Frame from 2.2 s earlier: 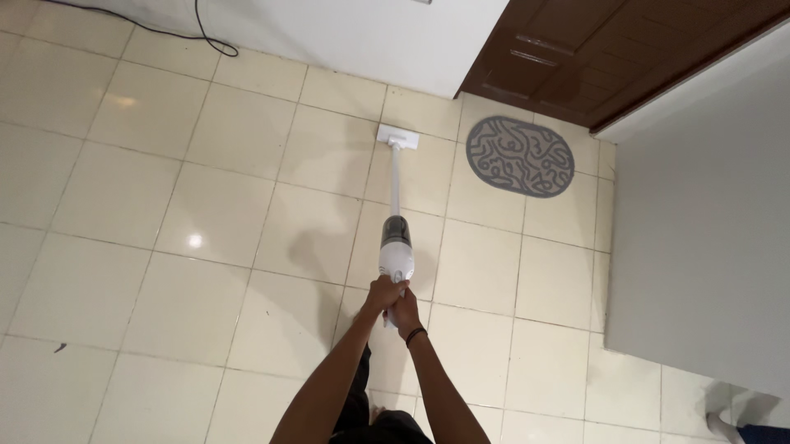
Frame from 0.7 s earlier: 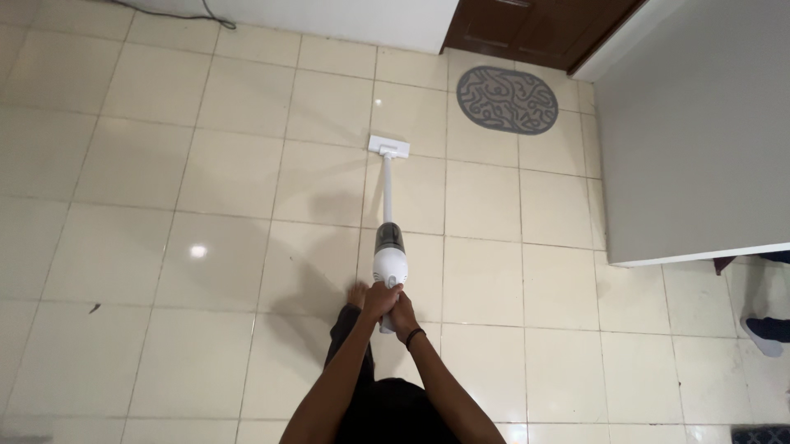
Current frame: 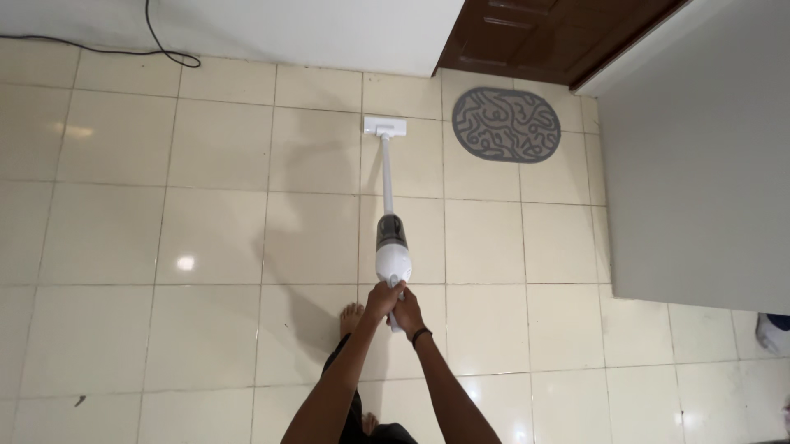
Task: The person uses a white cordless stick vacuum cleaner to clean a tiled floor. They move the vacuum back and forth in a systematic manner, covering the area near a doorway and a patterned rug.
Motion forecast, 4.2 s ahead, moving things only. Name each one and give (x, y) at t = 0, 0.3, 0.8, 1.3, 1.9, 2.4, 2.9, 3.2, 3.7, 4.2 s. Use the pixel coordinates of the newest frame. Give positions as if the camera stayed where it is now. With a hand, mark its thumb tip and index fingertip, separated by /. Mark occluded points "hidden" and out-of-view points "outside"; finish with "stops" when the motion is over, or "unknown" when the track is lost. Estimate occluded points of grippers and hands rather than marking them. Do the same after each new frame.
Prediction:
white cordless stick vacuum: (391, 228) (396, 209) (400, 268) (397, 320) (402, 285) (410, 217) (425, 247) (425, 278) (444, 304) (445, 271)
left hand: (406, 279)/(394, 290) (409, 262)/(406, 276) (412, 324)/(411, 333) (410, 375)/(394, 383) (413, 346)/(394, 349) (417, 269)/(415, 280) (431, 297)/(436, 310) (430, 333)/(427, 340) (452, 358)/(443, 362) (449, 326)/(448, 330)
right hand: (391, 295)/(389, 291) (400, 274)/(399, 271) (403, 348)/(407, 333) (395, 394)/(394, 386) (395, 357)/(392, 352) (406, 282)/(410, 279) (420, 316)/(429, 311) (420, 355)/(428, 345) (444, 370)/(442, 366) (444, 328)/(441, 333)

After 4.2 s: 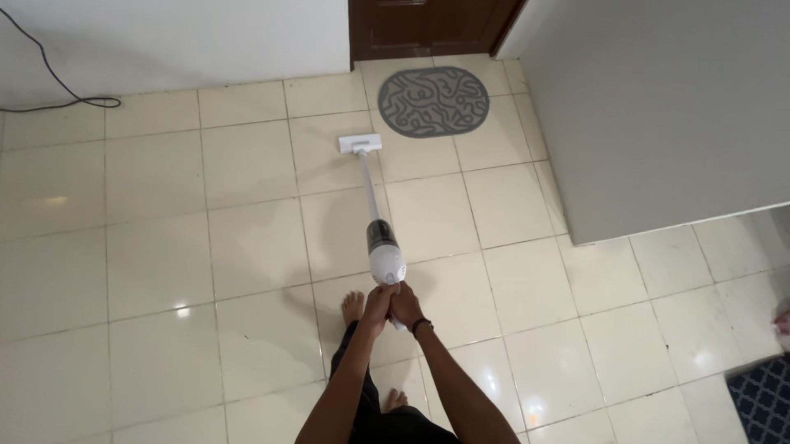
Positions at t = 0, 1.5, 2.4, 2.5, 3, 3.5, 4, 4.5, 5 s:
white cordless stick vacuum: (380, 232) (385, 258) (372, 216) (369, 203) (369, 204) (379, 262) (394, 291) (385, 238) (378, 195)
left hand: (395, 284)/(398, 289) (403, 307)/(405, 314) (390, 267)/(391, 276) (384, 253)/(385, 263) (385, 254)/(387, 262) (393, 316)/(393, 323) (415, 339)/(411, 346) (404, 287)/(401, 296) (396, 241)/(398, 251)
right hand: (386, 284)/(387, 291) (395, 317)/(399, 316) (380, 274)/(386, 276) (377, 262)/(381, 263) (382, 260)/(384, 260) (385, 320)/(387, 325) (400, 342)/(406, 350) (393, 298)/(396, 299) (392, 249)/(389, 252)

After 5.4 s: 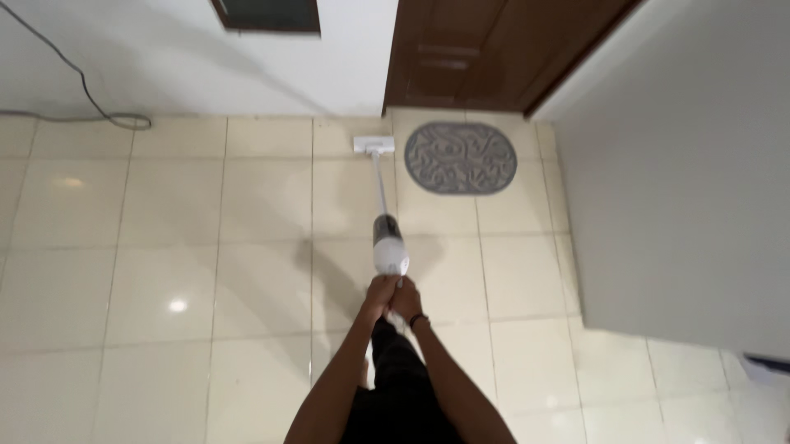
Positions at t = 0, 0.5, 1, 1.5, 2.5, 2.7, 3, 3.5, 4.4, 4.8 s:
white cordless stick vacuum: (386, 227) (386, 201) (384, 204) (388, 259) (396, 225) (380, 214) (382, 212) (412, 283) (368, 264) (367, 207)
left hand: (399, 272)/(401, 278) (399, 241)/(393, 251) (402, 251)/(394, 253) (404, 311)/(396, 317) (410, 275)/(411, 281) (387, 262)/(387, 273) (389, 254)/(395, 261) (420, 327)/(419, 337) (395, 316)/(397, 321) (396, 259)/(388, 263)
right hand: (391, 283)/(391, 285) (386, 250)/(388, 253) (383, 257)/(381, 255) (384, 321)/(383, 316) (397, 286)/(398, 282) (387, 276)/(394, 272) (388, 264)/(395, 266) (411, 335)/(414, 335) (386, 322)/(389, 320) (379, 263)/(376, 262)

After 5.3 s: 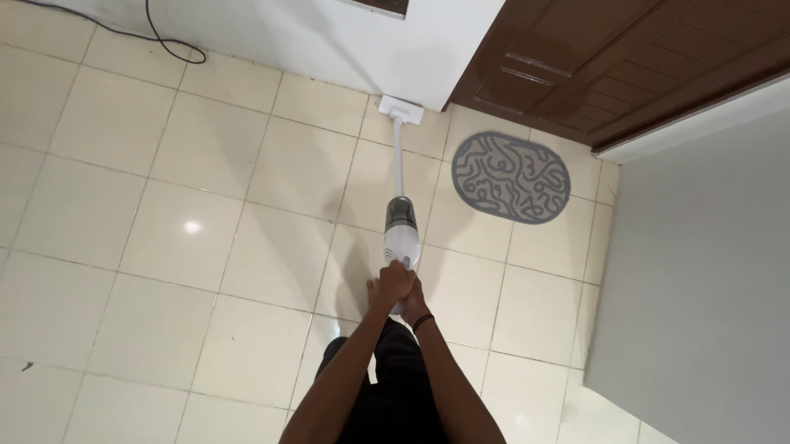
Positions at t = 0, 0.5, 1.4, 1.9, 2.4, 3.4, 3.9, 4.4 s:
white cordless stick vacuum: (400, 211) (384, 248) (365, 220) (366, 216) (345, 233) (345, 209) (347, 178) (316, 225)
left hand: (413, 271)/(399, 270) (402, 306)/(390, 304) (380, 280)/(373, 283) (382, 276)/(372, 278) (359, 290)/(351, 296) (356, 267)/(351, 277) (361, 235)/(348, 242) (328, 283)/(315, 284)
right hand: (402, 269)/(394, 268) (387, 311)/(382, 310) (371, 277)/(362, 277) (367, 276)/(358, 274) (345, 291)/(338, 292) (346, 270)/(338, 276) (342, 239)/(335, 244) (308, 285)/(301, 289)

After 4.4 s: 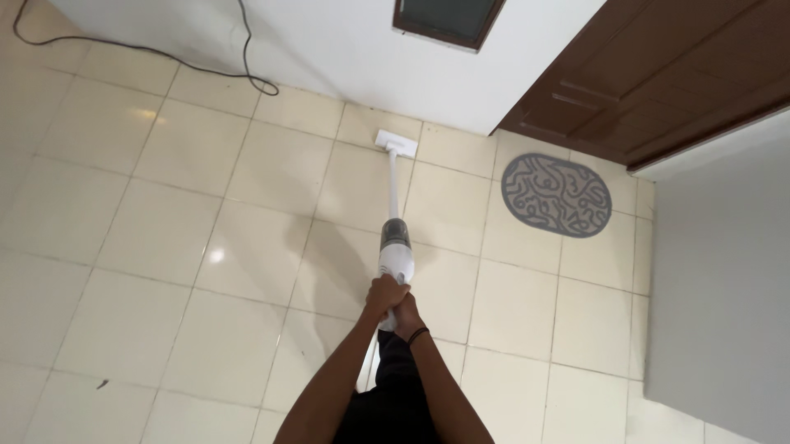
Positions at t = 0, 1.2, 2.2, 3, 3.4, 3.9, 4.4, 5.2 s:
white cordless stick vacuum: (395, 232) (374, 214) (394, 280) (421, 386) (477, 417) (490, 384) (502, 315) (522, 248)
left hand: (408, 285)/(393, 288) (387, 265)/(376, 276) (400, 326)/(404, 333) outside outside (488, 443)/(485, 438) (502, 369)/(497, 379) (533, 302)/(515, 312)
right hand: (390, 288)/(383, 291) (370, 269)/(365, 276) (385, 346)/(401, 336) outside outside outside (496, 374)/(492, 370) (520, 302)/(512, 310)

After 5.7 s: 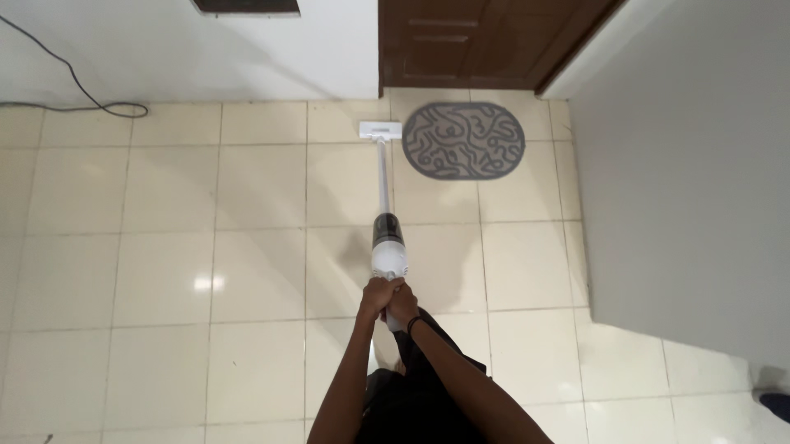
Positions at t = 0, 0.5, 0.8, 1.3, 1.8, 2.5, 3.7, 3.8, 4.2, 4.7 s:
white cordless stick vacuum: (386, 227) (411, 292) (426, 327) (460, 347) (459, 327) (447, 223) (310, 128) (294, 132) (219, 162) (162, 184)
left hand: (401, 277)/(394, 293) (434, 348)/(432, 348) (453, 383)/(457, 391) (500, 395)/(501, 392) (510, 377)/(501, 374) (494, 255)/(492, 265) (361, 132)/(369, 148) (345, 134)/(355, 150) (266, 155)/(278, 153) (218, 162)/(232, 180)
right hand: (384, 284)/(388, 289) (424, 362)/(433, 351) (445, 400)/(452, 386) (495, 425)/(499, 412) (507, 403)/(499, 389) (487, 280)/(487, 268) (370, 145)/(361, 137) (354, 148)/(344, 140) (276, 163)/(270, 155) (225, 175)/(223, 177)

